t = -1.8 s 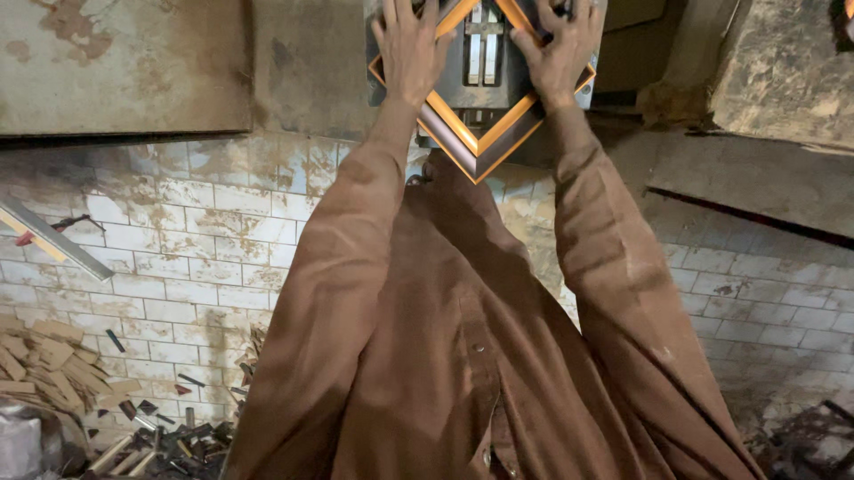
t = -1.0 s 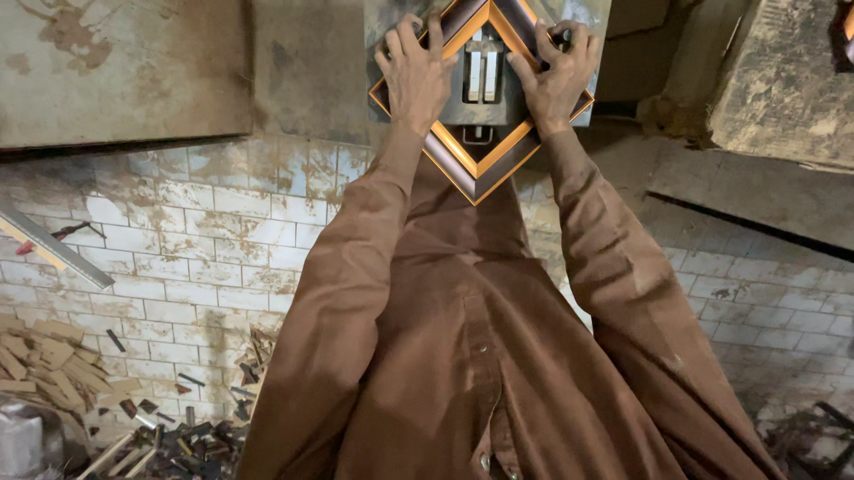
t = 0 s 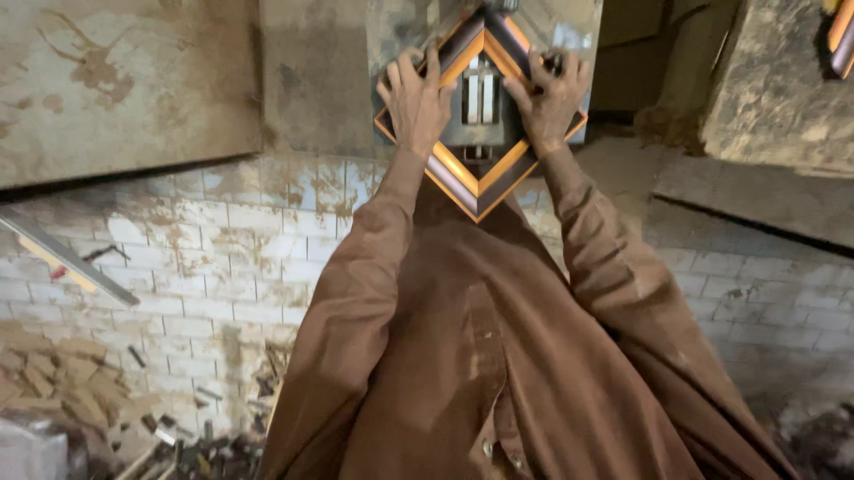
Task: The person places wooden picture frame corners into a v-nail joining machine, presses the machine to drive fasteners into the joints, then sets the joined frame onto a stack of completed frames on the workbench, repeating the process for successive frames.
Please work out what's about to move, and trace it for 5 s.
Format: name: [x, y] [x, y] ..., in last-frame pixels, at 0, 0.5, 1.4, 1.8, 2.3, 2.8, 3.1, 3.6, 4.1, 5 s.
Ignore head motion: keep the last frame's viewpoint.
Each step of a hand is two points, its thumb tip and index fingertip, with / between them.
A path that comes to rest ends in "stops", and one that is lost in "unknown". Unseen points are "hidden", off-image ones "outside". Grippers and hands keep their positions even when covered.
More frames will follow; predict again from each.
square black and orange picture frame: [480, 113] [480, 102] [482, 88] [483, 86] [487, 84] [488, 92] [480, 129] [680, 50] outside outside
L-shaped black and orange frame half: hidden hidden hidden hidden hidden hidden hidden outside outside [769, 106]
L-shaped black and orange frame half: hidden hidden hidden hidden hidden hidden hidden outside outside [806, 162]
left hand: [454, 84]/[432, 41] [454, 60]/[433, 19] [436, 70]/[402, 56] [440, 70]/[404, 59] [439, 78]/[401, 69] [496, 156]/[480, 108] [472, 214]/[479, 174] [579, 166]/[621, 129] outside [798, 119]/outside
right hand: [500, 83]/[532, 53] [500, 60]/[532, 23] [502, 44]/[533, 9] [502, 47]/[532, 8] [500, 46]/[535, 8] [497, 40]/[532, 0] [510, 121]/[551, 86] outside outside [750, 202]/[810, 168]

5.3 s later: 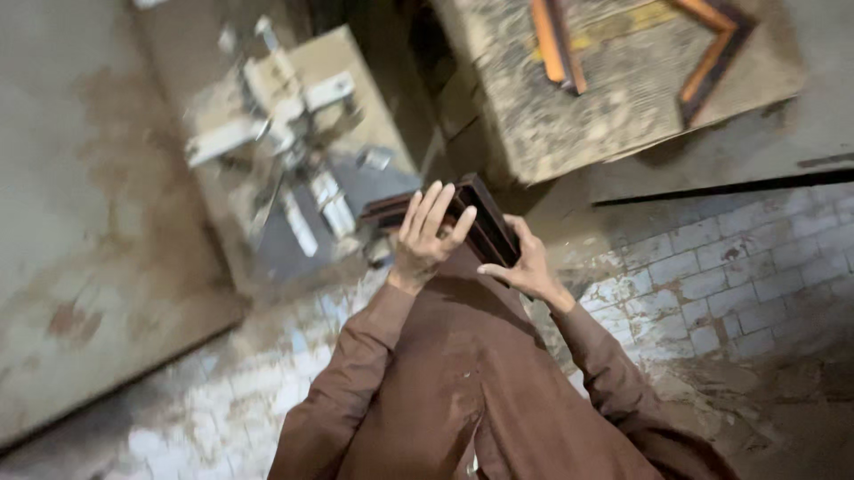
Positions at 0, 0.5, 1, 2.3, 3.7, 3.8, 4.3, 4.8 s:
L-shaped black and orange frame half: [420, 213] [280, 277] [301, 240] [298, 240] [312, 257] [310, 254] stops
L-shaped black and orange frame half: [487, 224] [441, 232] [420, 206] hidden [410, 209] [408, 206] stops
left hand: [450, 220]/[472, 207] [281, 290]/[253, 265] [302, 234]/[266, 226] [314, 201]/[286, 183] [329, 222]/[300, 202] [328, 221]/[298, 200] [330, 221]/[301, 203] [324, 211]/[295, 195]
right hand: [481, 270]/[500, 219] [447, 242]/[460, 216] [420, 212]/[439, 182] unknown

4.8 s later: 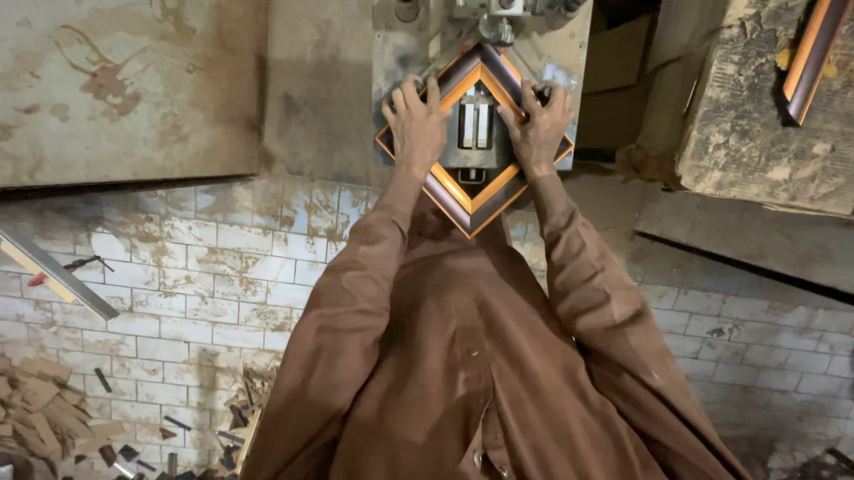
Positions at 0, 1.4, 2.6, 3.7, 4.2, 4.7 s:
L-shaped black and orange frame half: [411, 140] [412, 114] [405, 115] [418, 137] [415, 121] [410, 132]
L-shaped black and orange frame half: [539, 141] [542, 121] [537, 125] [541, 137] [544, 124] [540, 137]
left hand: [450, 106]/[432, 70] [439, 98]/[396, 97] [443, 194]/[405, 174] [431, 121]/[427, 90] [458, 86]/[439, 39] [457, 94]/[437, 65]
right hand: [497, 103]/[522, 70] [494, 83]/[523, 50] [495, 87]/[531, 58] [527, 130]/[572, 106] [497, 81]/[523, 38] [491, 85]/[534, 49]

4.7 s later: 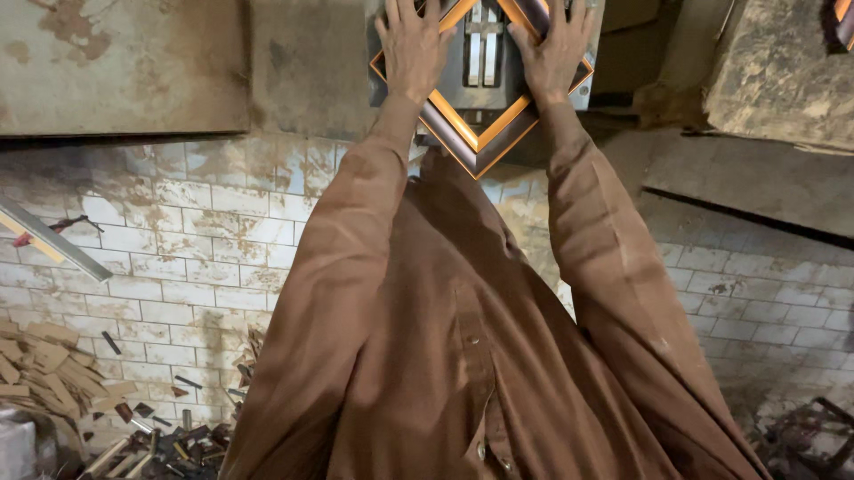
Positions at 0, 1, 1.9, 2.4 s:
L-shaped black and orange frame half: [407, 67] [408, 84] stops
L-shaped black and orange frame half: [552, 69] [554, 85] stops
left hand: [459, 21]/outside [453, 41]/outside [454, 47]/[433, 4] [455, 47]/[433, 1]
right hand: [499, 8]/outside [501, 39]/[538, 4] stops

